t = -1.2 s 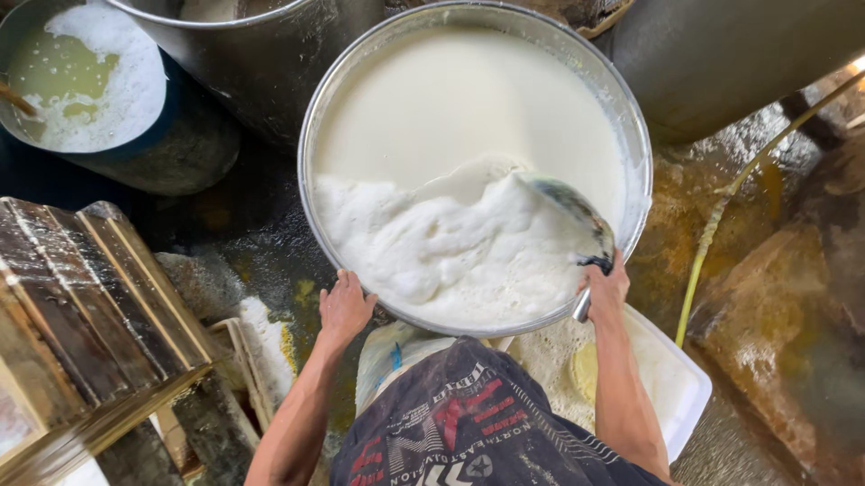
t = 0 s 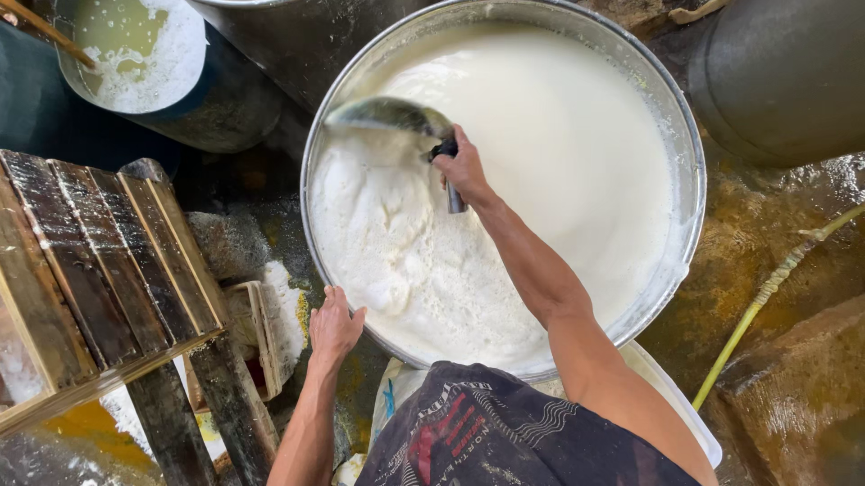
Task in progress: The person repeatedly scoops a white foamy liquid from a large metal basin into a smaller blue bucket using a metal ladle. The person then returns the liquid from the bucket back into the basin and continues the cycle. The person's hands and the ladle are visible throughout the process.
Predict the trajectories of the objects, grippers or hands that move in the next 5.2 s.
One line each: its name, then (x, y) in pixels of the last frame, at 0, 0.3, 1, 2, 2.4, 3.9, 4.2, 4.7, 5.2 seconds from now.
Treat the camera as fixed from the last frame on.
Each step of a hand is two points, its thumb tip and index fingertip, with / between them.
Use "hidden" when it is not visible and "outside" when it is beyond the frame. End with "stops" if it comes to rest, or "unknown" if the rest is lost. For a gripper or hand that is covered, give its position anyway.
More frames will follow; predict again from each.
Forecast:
wide metal ladle with short handle: (403, 121) (430, 169) (572, 244) (496, 126) (412, 121) (575, 231) (531, 154) (428, 101) (468, 168)
right hand: (437, 161)/(446, 121) (462, 199)/(470, 152) (588, 294)/(619, 262) (503, 186)/(506, 181) (442, 152)/(450, 117) (558, 292)/(564, 292) (529, 213)/(530, 218) (454, 141)/(463, 111) (494, 202)/(510, 155)

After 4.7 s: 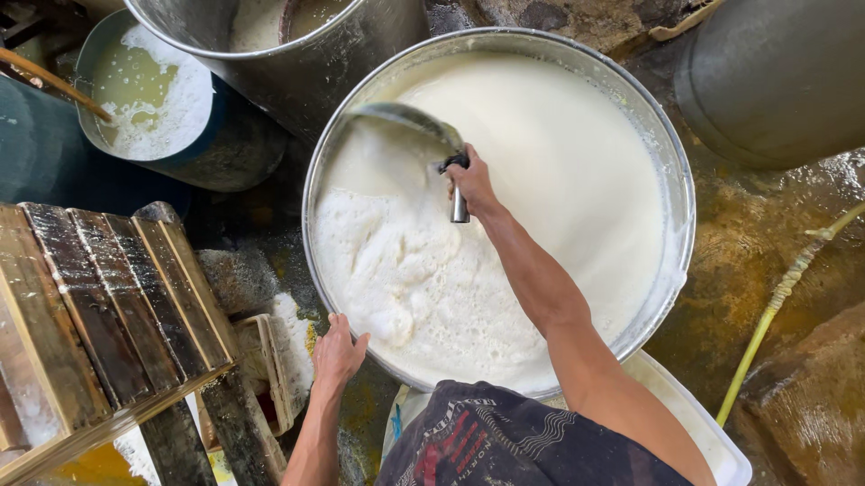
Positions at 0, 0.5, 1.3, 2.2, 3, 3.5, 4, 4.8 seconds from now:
wide metal ladle with short handle: (419, 131) (462, 191) (593, 277) (430, 131) (487, 210) (536, 283) (510, 373) outside
left hand: (366, 336)/(339, 315) (370, 333)/(344, 312) (370, 332)/(350, 306) (365, 335)/(340, 315) (372, 331)/(351, 312) (369, 336)/(357, 307) (365, 384)/(368, 347) outside
right hand: (446, 166)/(454, 138) (489, 222)/(502, 176) (586, 340)/(624, 318) (459, 172)/(471, 150) (507, 239)/(527, 202) (538, 316)/(580, 288) (510, 482)/(562, 446) outside

